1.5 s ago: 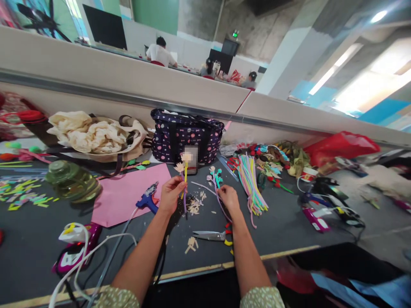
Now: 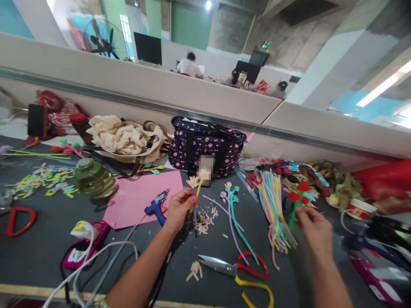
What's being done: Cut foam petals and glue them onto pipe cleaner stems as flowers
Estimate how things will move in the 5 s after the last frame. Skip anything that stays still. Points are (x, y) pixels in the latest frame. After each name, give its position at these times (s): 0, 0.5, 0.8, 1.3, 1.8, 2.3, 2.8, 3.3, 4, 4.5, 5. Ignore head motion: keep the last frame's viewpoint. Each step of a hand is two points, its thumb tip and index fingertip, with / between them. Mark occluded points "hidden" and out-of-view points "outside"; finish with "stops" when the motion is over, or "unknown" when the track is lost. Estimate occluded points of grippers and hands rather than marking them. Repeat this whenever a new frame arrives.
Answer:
cream foam flowers on yellow and purple stems: (198, 188) (205, 191) (199, 184) (200, 186) (200, 186) (200, 186) (202, 187) (200, 184) (205, 187) (205, 187) (207, 190)
red flower bunch with green stems: (297, 200) (216, 195) (248, 191) (242, 199) (244, 200) (246, 203) (226, 192) (237, 201) stops
pale lilac pipe cleaner: (216, 204) (216, 204) (216, 204) (216, 204) (216, 204) (216, 204) (216, 204) (216, 204) (206, 198) (211, 194) (209, 195)
left hand: (196, 197)/(194, 195) (203, 203)/(203, 204) (198, 199)/(197, 197) (199, 199)/(197, 196) (199, 199)/(197, 197) (199, 198)/(196, 197) (200, 200)/(198, 198) (198, 198)/(196, 197) (202, 202)/(202, 201) stops
right hand: (297, 209)/(295, 209) (209, 202)/(210, 200) (245, 201)/(245, 204) (232, 205)/(233, 210) (233, 207)/(235, 209) (248, 210)/(248, 212) (222, 201)/(222, 205) (224, 204)/(223, 205) (208, 198)/(208, 198) (207, 199)/(207, 200) (218, 195)/(216, 196)

